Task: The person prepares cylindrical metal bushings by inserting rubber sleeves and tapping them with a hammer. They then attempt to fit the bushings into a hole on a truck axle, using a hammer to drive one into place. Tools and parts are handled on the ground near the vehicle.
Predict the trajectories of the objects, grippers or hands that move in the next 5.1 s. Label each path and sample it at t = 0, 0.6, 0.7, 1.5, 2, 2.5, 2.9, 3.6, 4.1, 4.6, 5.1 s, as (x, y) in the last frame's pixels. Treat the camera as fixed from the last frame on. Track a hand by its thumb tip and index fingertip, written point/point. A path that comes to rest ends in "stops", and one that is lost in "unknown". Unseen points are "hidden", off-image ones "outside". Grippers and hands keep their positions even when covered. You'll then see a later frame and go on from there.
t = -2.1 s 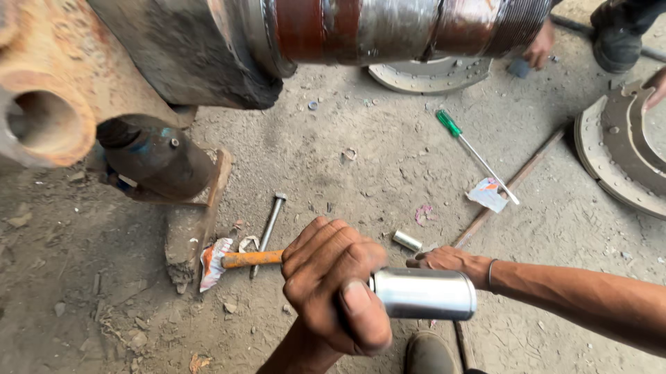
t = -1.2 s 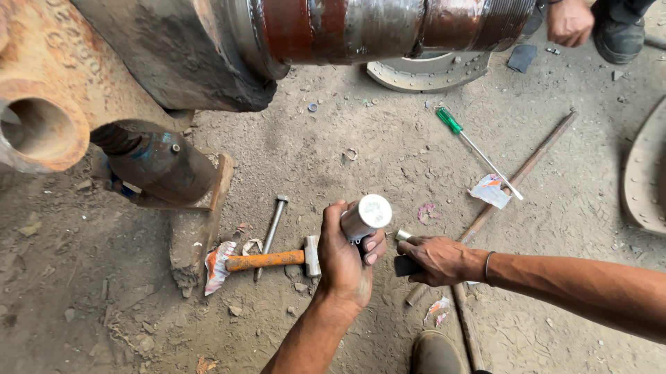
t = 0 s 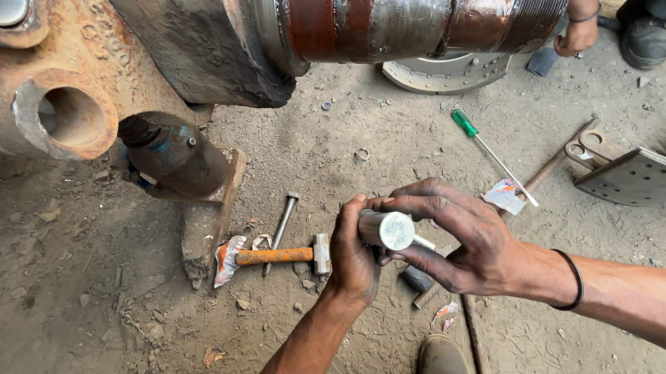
large shiny steel pin: (387, 230) (397, 215) (398, 213) (405, 213) (408, 207) (408, 202) (397, 192) (458, 254) (449, 248) (435, 231) (434, 219)
dark curled sandpaper sleeve: (417, 278) (417, 278) (417, 278) (417, 278) (417, 278) (417, 278) (417, 278) (416, 268) (397, 231) (397, 210) (397, 224)
left hand: (356, 198)/(391, 208) (363, 201)/(398, 224) (364, 201)/(402, 223) (367, 202)/(410, 241) (375, 202)/(408, 227) (381, 200)/(419, 208) (374, 189)/(403, 184) (421, 268)/(404, 249) (380, 224)/(387, 228) (383, 210)/(381, 210) (402, 225)/(407, 213)
right hand: (400, 257)/(395, 203) (419, 227)/(405, 190) (419, 223)/(407, 188) (433, 212)/(403, 181) (433, 209)/(405, 182) (427, 208)/(406, 173) (410, 197)/(399, 167) (455, 259)/(469, 256) (453, 255)/(451, 243) (439, 237)/(437, 221) (440, 228)/(435, 208)

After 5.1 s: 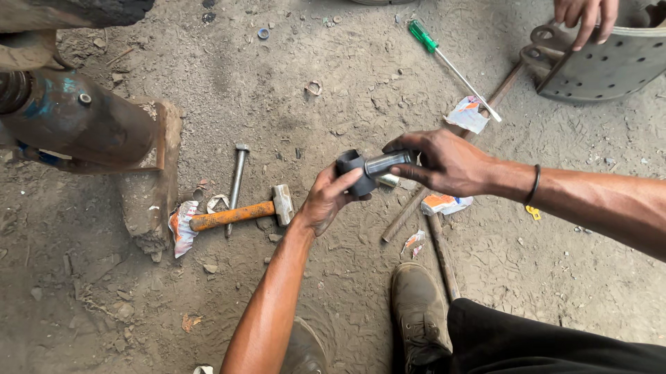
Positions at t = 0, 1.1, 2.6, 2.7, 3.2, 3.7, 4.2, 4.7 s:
large shiny steel pin: (388, 163) (382, 167) (341, 176) (350, 168) (369, 152) (375, 148) (373, 143) (386, 143)
dark curled sandpaper sleeve: (355, 173) (338, 169) (313, 169) (319, 157) (350, 148) (355, 144) (359, 142) (366, 151)
left hand: (356, 175)/(364, 159) (330, 163)/(325, 147) (299, 139)/(303, 125) (303, 145)/(310, 114) (332, 148)/(358, 105) (350, 166)/(351, 143) (355, 166)/(345, 154) (359, 180)/(356, 161)
right hand: (394, 173)/(389, 150) (388, 177)/(383, 156) (351, 155)/(347, 182) (359, 148)/(352, 173) (373, 132)/(369, 160) (378, 123)/(371, 152) (382, 125)/(374, 121) (380, 151)/(360, 143)

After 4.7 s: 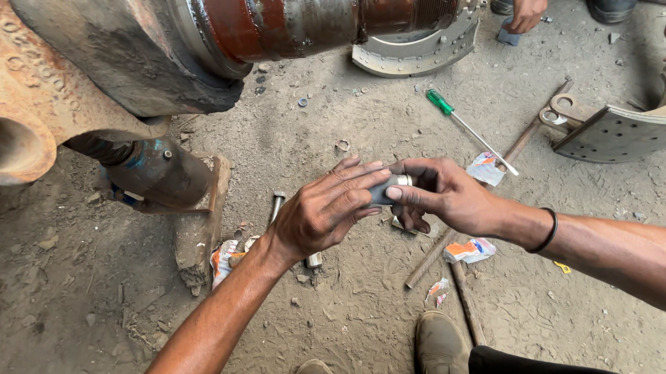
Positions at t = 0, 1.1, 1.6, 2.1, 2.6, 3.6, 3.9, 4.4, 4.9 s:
large shiny steel pin: (398, 185) (392, 197) (392, 198) (387, 197) (391, 201) (388, 204) (390, 198) (388, 199) (391, 212)
dark curled sandpaper sleeve: (380, 191) (367, 198) (366, 199) (361, 198) (361, 200) (357, 200) (357, 196) (360, 198) (362, 208)
left hand: (374, 215)/(372, 199) (374, 197)/(363, 194) (377, 201)/(363, 195) (367, 192)/(357, 189) (370, 188)/(357, 187) (367, 185)/(354, 187) (369, 186)/(356, 184) (359, 187)/(349, 188) (370, 194)/(359, 195)
right hand: (392, 191)/(376, 185) (395, 214)/(377, 183) (394, 216)/(376, 182) (389, 217)/(382, 185) (396, 214)/(392, 196) (395, 222)/(395, 200) (399, 215)/(401, 195) (395, 220)/(393, 191) (397, 230)/(401, 213)

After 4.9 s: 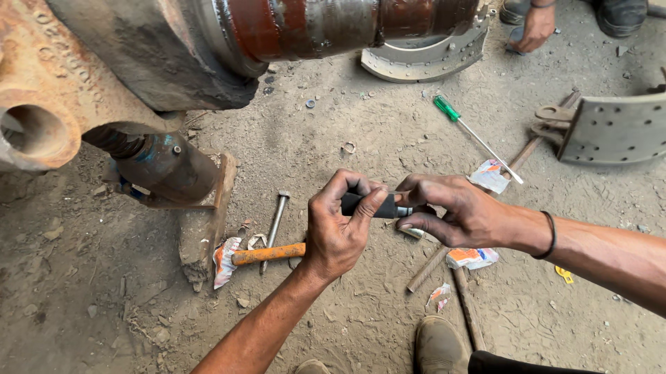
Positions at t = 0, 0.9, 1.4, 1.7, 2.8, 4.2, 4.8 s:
dark curled sandpaper sleeve: (373, 206) (381, 216) (386, 198) (388, 190) hidden hidden hidden
left hand: (381, 192)/(371, 193) (394, 188)/(377, 192) (380, 192)/(371, 192) (375, 178)/(366, 182) (372, 189)/(362, 204) (377, 202)/(366, 194) (395, 233)/(376, 229)
right hand: (406, 229)/(411, 212) (396, 233)/(406, 212) (389, 210)/(402, 198) (389, 168)/(394, 174) (366, 177)/(378, 190) (371, 182)/(386, 193) (373, 205)/(384, 206)

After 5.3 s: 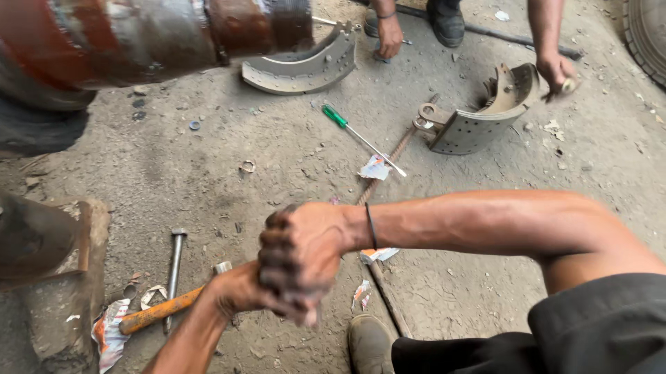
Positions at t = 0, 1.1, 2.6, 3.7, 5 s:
left hand: (308, 279)/(303, 271) (294, 261)/(290, 254) (302, 288)/(305, 276) (298, 264)/(289, 257) (291, 252)/(274, 253)
right hand: (297, 283)/(293, 256) (266, 238)/(278, 228) (289, 328)/(277, 293) (267, 243)/(287, 235) (257, 240)/(277, 227)

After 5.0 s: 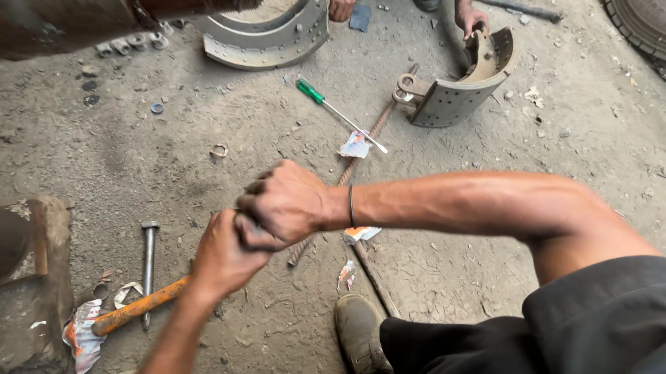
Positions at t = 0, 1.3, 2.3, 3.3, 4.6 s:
left hand: (277, 237)/(260, 239) (285, 231)/(258, 222) (266, 304)/(276, 282) (271, 243)/(251, 239) (283, 224)/(266, 228)
right hand: (238, 229)/(259, 213) (254, 220)/(276, 212) (257, 341)/(257, 298) (238, 229)/(258, 211) (256, 211)/(283, 208)

